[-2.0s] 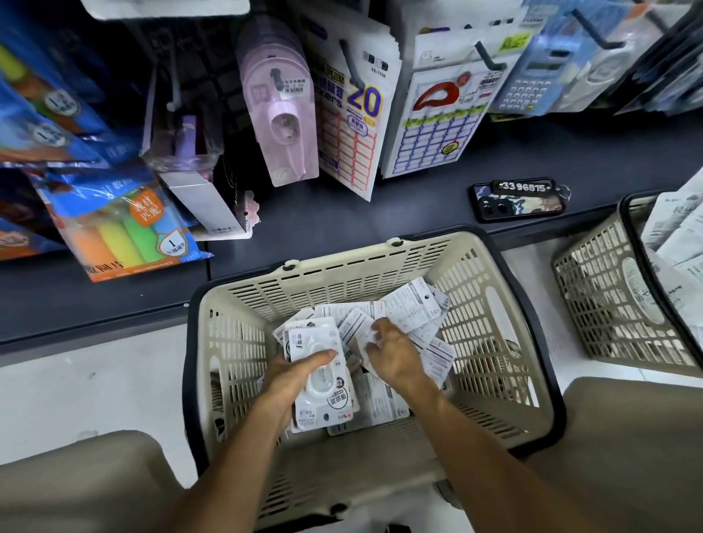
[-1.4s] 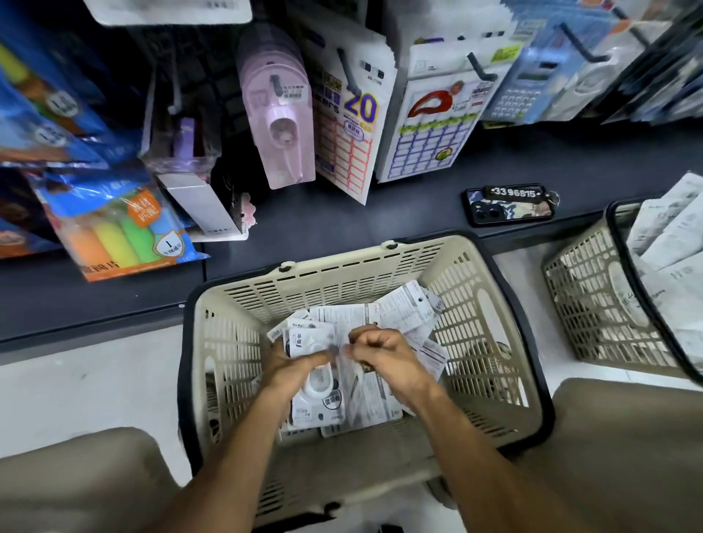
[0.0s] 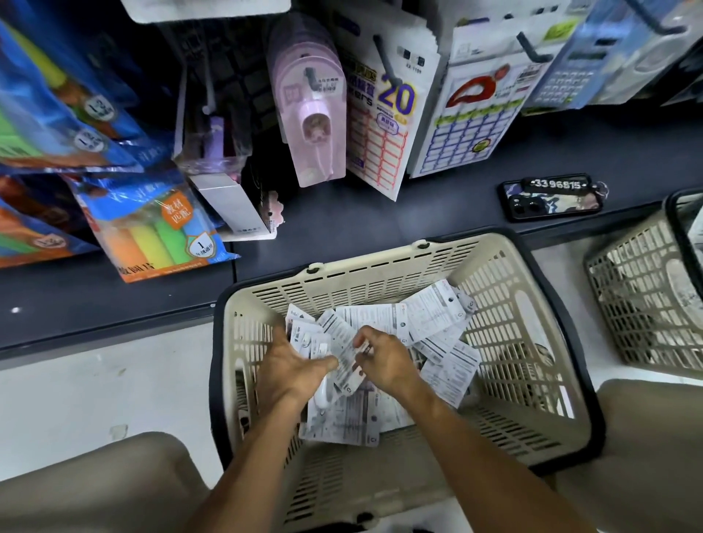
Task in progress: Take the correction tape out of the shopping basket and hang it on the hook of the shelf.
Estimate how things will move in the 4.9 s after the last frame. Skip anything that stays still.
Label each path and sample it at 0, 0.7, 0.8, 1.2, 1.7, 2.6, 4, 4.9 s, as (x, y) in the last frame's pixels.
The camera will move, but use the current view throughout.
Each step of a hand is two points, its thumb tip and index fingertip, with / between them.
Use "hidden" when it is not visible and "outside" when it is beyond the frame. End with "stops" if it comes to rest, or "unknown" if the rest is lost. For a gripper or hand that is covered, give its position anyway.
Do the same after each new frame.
bunch of white correction tape packs: (316, 368) (340, 360) (372, 344) (420, 257) (387, 0) hidden outside outside
white correction tape pack with price sticker: (345, 349) (421, 330) (475, 331) (696, 185) hidden outside hidden hidden
left hand: (337, 353)/(283, 327) (368, 337)/(337, 311) (394, 321)/(356, 294) (472, 234)/(410, 183) unknown
right hand: (360, 354)/(355, 347) (421, 248)/(436, 266) (442, 223)/(464, 244) outside/(646, 32) unknown

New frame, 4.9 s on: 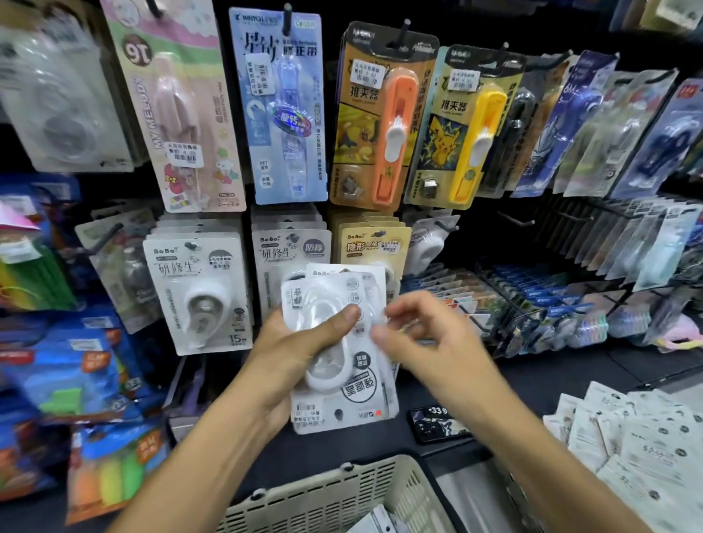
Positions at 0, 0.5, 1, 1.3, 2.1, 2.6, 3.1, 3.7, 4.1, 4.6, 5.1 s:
bunch of white correction tape packs: (338, 347) (351, 372) (318, 414) (319, 450) (329, 333) hidden hidden hidden hidden hidden hidden
white correction tape pack: hidden hidden (377, 390) (405, 440) (455, 271) (438, 263) (438, 263) hidden hidden hidden hidden
white correction tape pack: hidden hidden hidden hidden hidden (367, 306) (453, 297) (434, 262) stops
BoBo 15m correction tape pack: hidden hidden hidden hidden hidden (318, 332) (322, 312) (318, 317) (327, 315) (312, 303) (300, 286)
left hand: (355, 323)/(347, 305) (364, 356)/(350, 309) (362, 408)/(368, 328) (377, 434)/(386, 351) (339, 338)/(327, 292) (351, 330)/(336, 292) (323, 312)/(318, 279) (321, 312)/(317, 280) (309, 311)/(299, 285) (268, 323)/(258, 282) (296, 359)/(283, 293)
right hand: (368, 341)/(382, 321) (356, 368)/(373, 322) (391, 381)/(388, 347) (406, 417)/(394, 390) (458, 290)/(447, 318) (382, 331)/(384, 312) (482, 308)/(475, 299) (472, 301)/(495, 277) (319, 329)/(348, 277) (306, 320)/(317, 281) (363, 309)/(353, 268)

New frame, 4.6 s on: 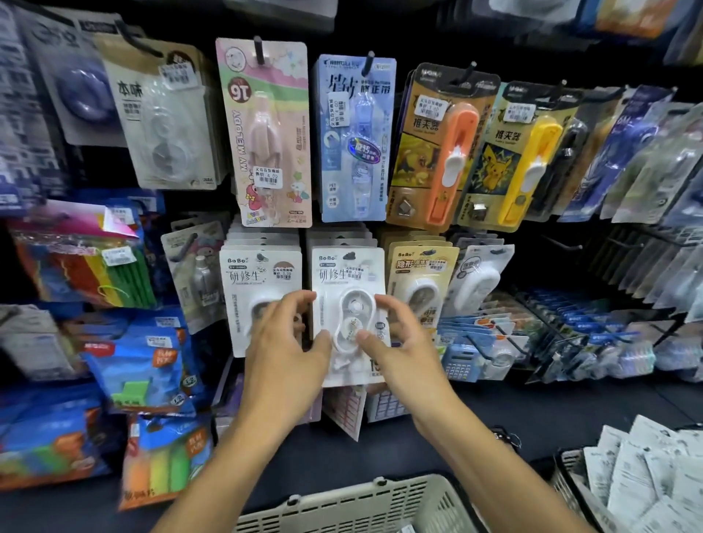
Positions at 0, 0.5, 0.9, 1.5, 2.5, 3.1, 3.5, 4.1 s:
white correction tape pack: (477, 279) (477, 279) (472, 247) (450, 240) hidden hidden hidden hidden
BoBo 15m correction tape pack: (349, 314) (343, 298) (346, 292) (339, 293) (342, 329) stops
left hand: (324, 331)/(317, 292) (345, 367)/(335, 304) (354, 371)/(356, 305) (355, 354)/(358, 299) outside outside outside outside
right hand: (359, 330)/(370, 293) (413, 323)/(403, 283) (454, 302)/(453, 256) (468, 300)/(453, 259) outside outside outside outside

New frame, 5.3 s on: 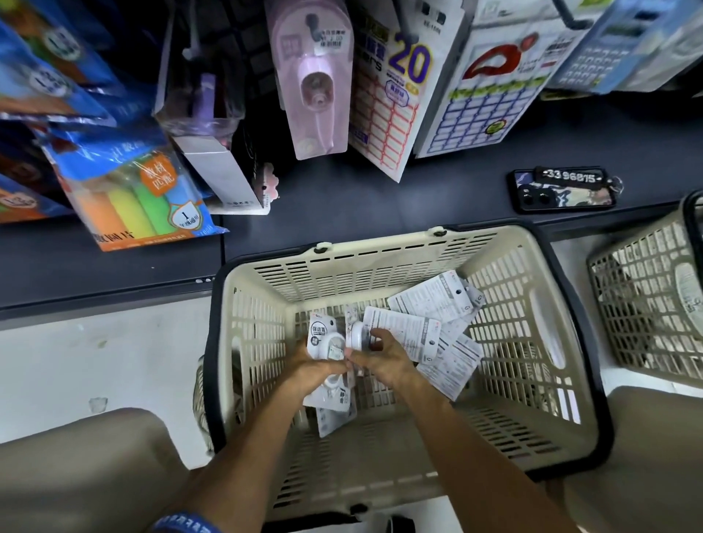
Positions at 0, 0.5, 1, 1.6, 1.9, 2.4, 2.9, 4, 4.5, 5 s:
stack of white correction tape packs: (327, 365) (332, 369) (342, 375) (357, 349) (382, 352) (577, 164) hidden hidden hidden hidden
white correction tape pack: hidden hidden (388, 331) (392, 336) (418, 337) outside hidden hidden hidden hidden
left hand: (352, 369)/(339, 350) (351, 386)/(338, 359) (365, 387)/(347, 369) (382, 347)/(362, 333) (403, 354)/(393, 336) (672, 272)/(570, 155) unknown
right hand: (340, 355)/(362, 334) (359, 346)/(360, 350) (359, 355)/(362, 366) (392, 323)/(391, 330) (426, 335)/(416, 299) outside unknown

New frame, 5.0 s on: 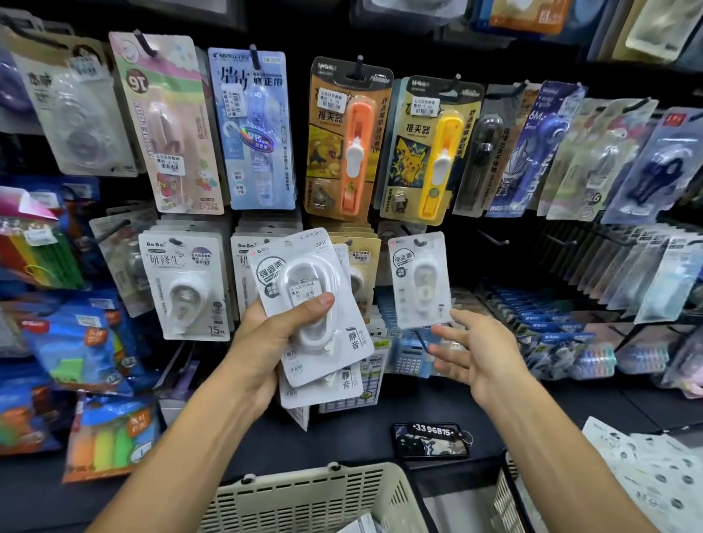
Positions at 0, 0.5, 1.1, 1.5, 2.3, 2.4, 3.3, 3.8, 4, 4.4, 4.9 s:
stack of white correction tape packs: (310, 310) (326, 395) (323, 324) (320, 319) (326, 319) (325, 321) (319, 297) (327, 299) (381, 298) (427, 292) (404, 272)
white correction tape pack: hidden (348, 316) (422, 297) (439, 292) (436, 289) (434, 289) (392, 264) hidden hidden hidden hidden
white correction tape pack: hidden hidden hidden hidden hidden hidden (440, 286) (432, 251) (432, 251) hidden hidden
left hand: (329, 308)/(319, 286) (366, 343)/(353, 306) (348, 324)/(328, 287) (335, 312)/(321, 280) (342, 314)/(326, 282) (344, 314)/(327, 282) (335, 305)/(324, 275) (339, 296)/(335, 270) (380, 297)/(380, 278) (337, 328)/(340, 267) (308, 406)/(317, 345)
right hand: (444, 305)/(449, 307) (373, 319)/(367, 320) (454, 303)/(445, 299) (466, 302)/(460, 298) (471, 306)/(461, 291) (472, 307)/(459, 289) (446, 283)/(449, 281) (398, 298)/(416, 291) (386, 302)/(405, 282) (442, 277)/(449, 257) (399, 374)/(398, 351)

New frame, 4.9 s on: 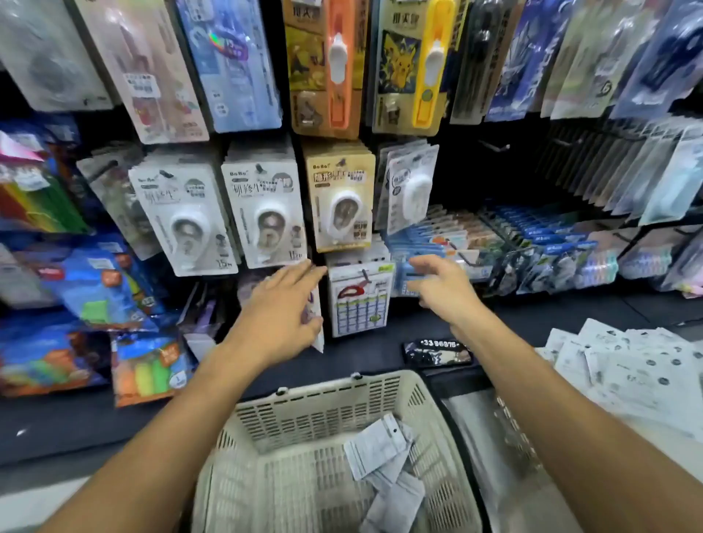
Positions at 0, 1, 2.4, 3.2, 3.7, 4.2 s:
small bunch of correction tape packs: (395, 503) (395, 503) (400, 458) (404, 444) (413, 260) (363, 182)
white correction tape pack: (375, 445) (407, 435) (424, 487) (415, 420) (454, 253) (467, 184)
left hand: (319, 326)/(322, 271) (365, 465)/(363, 439) (390, 463)/(383, 462) (404, 453)/(407, 433) (435, 282)/(422, 258) (359, 217)/(348, 192)
right hand: (403, 292)/(400, 272) (403, 446)/(420, 447) (418, 482)/(417, 469) (421, 444)/(412, 426) (462, 278)/(453, 273) (477, 209)/(481, 196)

